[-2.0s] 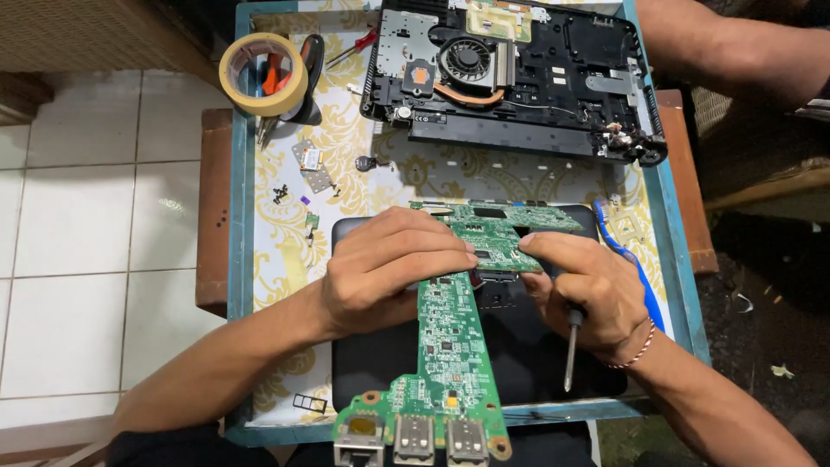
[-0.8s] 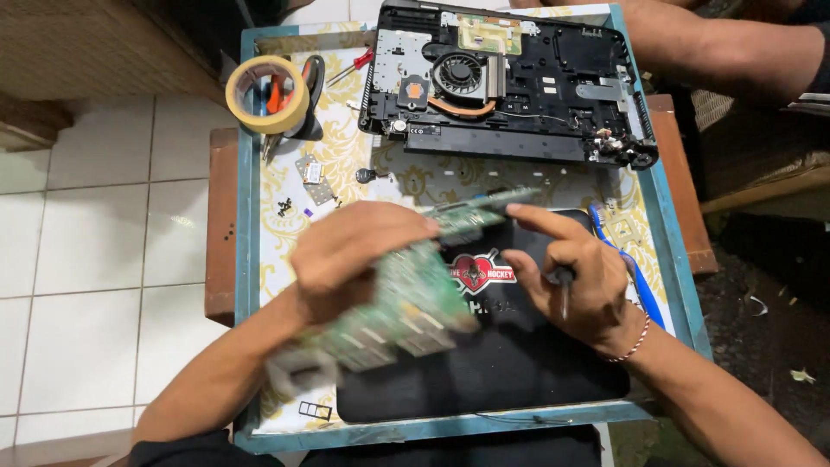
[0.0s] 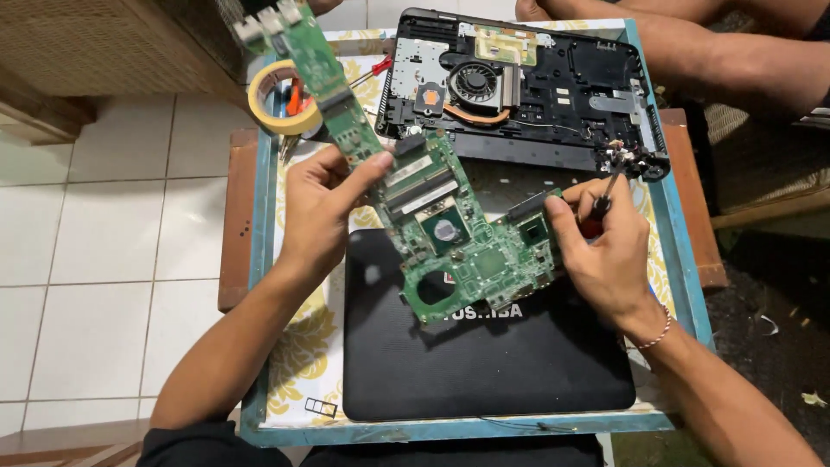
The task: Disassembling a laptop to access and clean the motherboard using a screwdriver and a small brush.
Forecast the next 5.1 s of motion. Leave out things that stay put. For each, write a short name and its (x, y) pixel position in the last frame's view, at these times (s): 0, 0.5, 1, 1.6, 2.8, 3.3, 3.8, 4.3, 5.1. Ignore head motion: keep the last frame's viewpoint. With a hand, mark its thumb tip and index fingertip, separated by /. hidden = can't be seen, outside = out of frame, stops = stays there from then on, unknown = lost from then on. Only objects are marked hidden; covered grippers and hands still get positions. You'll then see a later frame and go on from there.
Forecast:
green laptop motherboard: (421, 201) (440, 214) (445, 248) (455, 293) (468, 308) (472, 315) stops
red-handled screwdriver: (600, 208) (594, 191) (568, 182) (549, 202) (550, 207) (557, 211) (566, 216) (671, 187) (670, 186)
left hand: (391, 157)/(383, 157) (407, 177)/(403, 167) (393, 232)/(392, 235) (391, 298)/(420, 330) (457, 338)/(467, 260) (469, 346)/(456, 276) (420, 228)/(407, 206) (342, 178)/(341, 166) (304, 176)/(315, 164)
right hand: (553, 199)/(587, 221) (555, 190)/(576, 208) (543, 201)/(561, 199) (529, 213)/(552, 214) (535, 212)/(555, 214) (538, 220)/(560, 219) (544, 222)/(566, 222) (636, 165)/(652, 183) (646, 159)/(634, 180)

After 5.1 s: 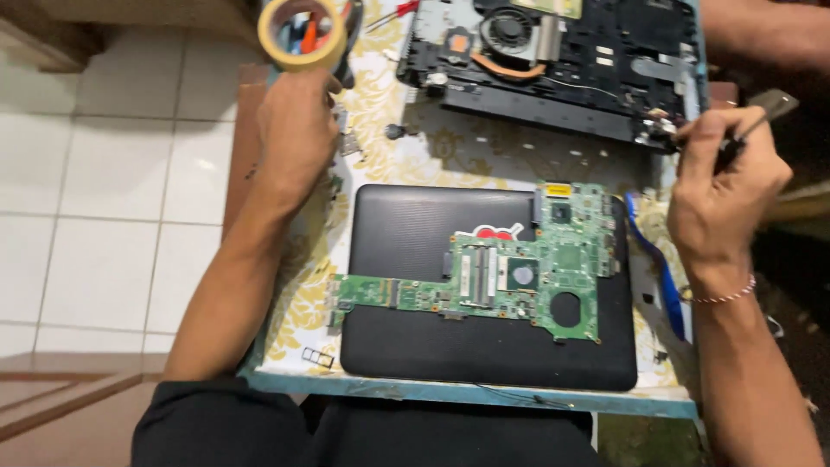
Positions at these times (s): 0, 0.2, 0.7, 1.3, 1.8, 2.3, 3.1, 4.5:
red-handled screwdriver: (730, 148) (721, 148) (690, 157) (681, 171) (690, 162) (698, 153) (786, 120) (742, 150)
small white-labelled wireless card: (343, 115) (343, 115) (342, 117) (346, 122) (363, 124) (329, 80) (369, 109) (365, 121)
left hand: (322, 107)/(334, 94) (314, 105)/(328, 90) (342, 133)/(349, 99) (352, 136)/(350, 112) (377, 138)/(367, 123) (352, 85)/(345, 56) (381, 126)/(376, 102) (365, 134)/(372, 99)
right hand: (709, 115)/(688, 139) (694, 117)/(682, 139) (661, 131)/(655, 147) (650, 147)/(641, 163) (648, 135)/(648, 156) (658, 129)/(655, 150) (772, 93)/(729, 114) (721, 124)/(698, 137)

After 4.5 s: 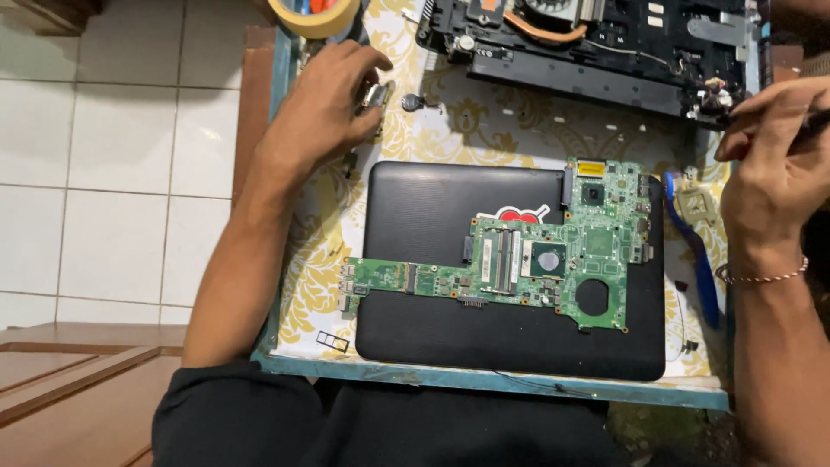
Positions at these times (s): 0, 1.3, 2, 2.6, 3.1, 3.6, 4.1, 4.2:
green laptop motherboard: (508, 261) (512, 251) (492, 218) (318, 61) (305, 113) (311, 136) (337, 158) (339, 160)
red-handled screwdriver: (814, 123) (808, 105) (790, 105) (796, 100) (790, 89) (795, 96) (781, 90) (779, 90)
left hand: (375, 109)/(382, 68) (503, 287)/(510, 213) (505, 254)/(493, 166) (374, 93)/outside (363, 126)/(257, 114) (359, 147)/(261, 133) (382, 162)/(294, 152) (384, 161)/(297, 153)
right hand: (792, 93)/(759, 108) (776, 67)/(750, 88) (756, 69)/(729, 98) (764, 60)/(736, 93) (757, 52)/(727, 90) (762, 60)/(736, 93) (749, 56)/(720, 92) (743, 56)/(720, 90)

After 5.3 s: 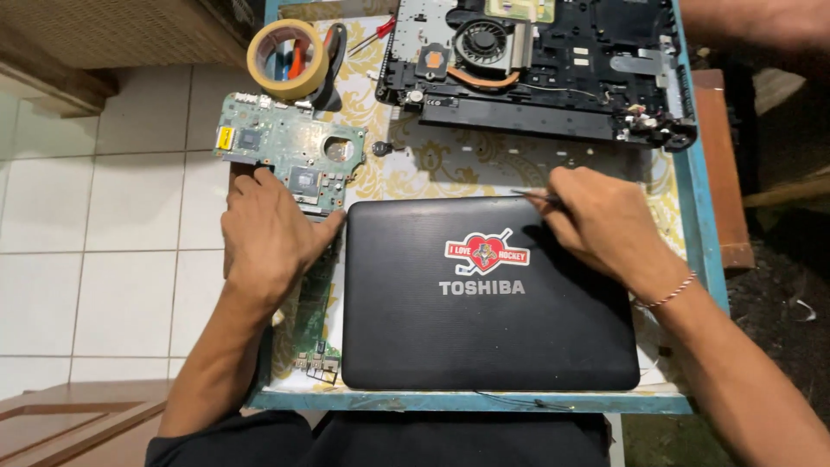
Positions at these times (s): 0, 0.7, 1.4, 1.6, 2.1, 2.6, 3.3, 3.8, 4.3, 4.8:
red-handled screwdriver: (551, 198) (585, 178) (586, 175) (585, 173) (594, 171) (600, 169) (599, 176) (603, 179) stops
black Toshiba laptop lid: (489, 293) (496, 294) (487, 289) (482, 290) (482, 291) (504, 286) (515, 282) stops
black coin cell battery: (381, 148) (381, 148) (381, 148) (381, 148) (381, 148) (381, 148) (375, 147) (342, 125) hidden hidden
left hand: (341, 215)/(266, 187) (416, 348)/(446, 214) (326, 323)/(405, 205) (329, 320)/(415, 210) (324, 308)/(399, 205) (340, 302)/(418, 213) (370, 166)/(368, 144) (348, 127)/(349, 129) (322, 114)/(322, 106) (333, 161)/(326, 98)
right hand: (536, 202)/(561, 201) (569, 186)/(598, 191) (556, 202)/(609, 188) (559, 198)/(612, 186) (571, 187)/(621, 188) (579, 181)/(629, 185) (584, 183)/(631, 188) (585, 188)/(630, 193) (587, 187)/(630, 194) (589, 185)/(637, 194)

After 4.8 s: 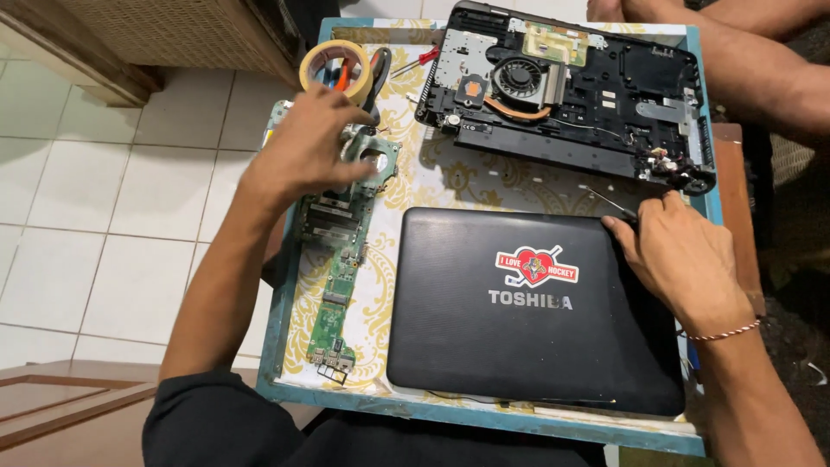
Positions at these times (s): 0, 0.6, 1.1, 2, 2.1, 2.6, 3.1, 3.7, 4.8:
green laptop motherboard: (331, 218) (337, 217) (350, 220) (366, 221) stops
red-handled screwdriver: (629, 214) (627, 216) (632, 213) (669, 196) (664, 196) (654, 198) (656, 196) (651, 197) (725, 174)
cooling fan with copper heatsink: (516, 84) (516, 84) (516, 84) (536, 90) (538, 86) (538, 63) outside (344, 176) (333, 155)
left hand: (370, 178)/(369, 120) (383, 187)/(382, 131) (397, 177)/(392, 122) (527, 140)/(557, 49) (529, 139)/(563, 45) (529, 110)/(559, 29) (434, 12)/(400, 9) (349, 145)/(293, 124) (450, 102)/(431, 64)
right hand: (613, 221)/(659, 234) (612, 222)/(657, 236) (614, 219)/(656, 228) (648, 189)/(680, 206) (643, 192)/(678, 209) (633, 196)/(668, 208) (631, 194)/(672, 213) (629, 194)/(670, 216) (693, 166)/(734, 180)

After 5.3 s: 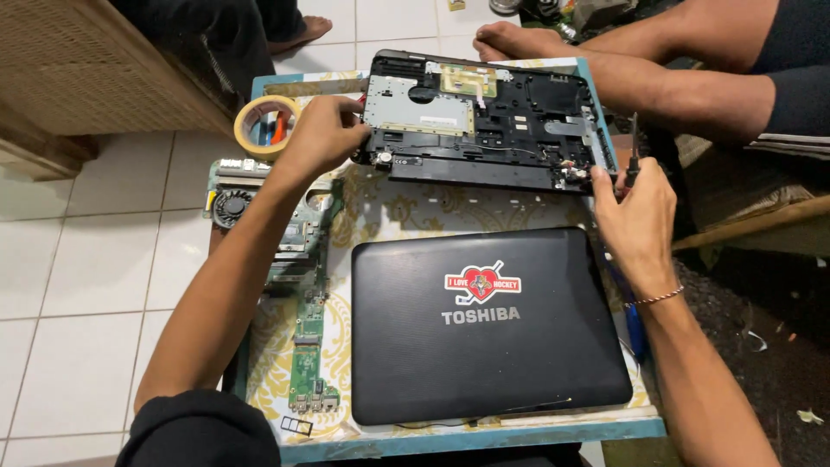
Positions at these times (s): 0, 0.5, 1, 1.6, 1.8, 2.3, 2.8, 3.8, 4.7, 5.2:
red-handled screwdriver: (632, 169) (656, 163) (723, 318) (721, 431) (706, 432) (718, 396) (496, 226) (533, 208) (525, 224) (519, 230)
black laptop palmrest chassis: (482, 122) (485, 110) (482, 244) (492, 343) (492, 350) (489, 344) (485, 352) (486, 341) stops
left hand: (362, 131)/(361, 115) (363, 124)/(362, 98) (341, 277)/(328, 220) (347, 376)/(339, 347) (343, 399)/(343, 363) (384, 337)/(362, 310) (418, 249)/(421, 244) (422, 259)/(426, 255) (421, 266)/(435, 257) (419, 266)/(434, 258)
right hand: (600, 173)/(623, 188) (616, 165)/(639, 179) (663, 318)/(694, 329) (662, 424)/(692, 440) (656, 428)/(682, 445) (676, 397)/(711, 412) (506, 233)/(511, 229) (528, 201)/(545, 192) (513, 218)/(526, 212) (507, 224)/(512, 216)

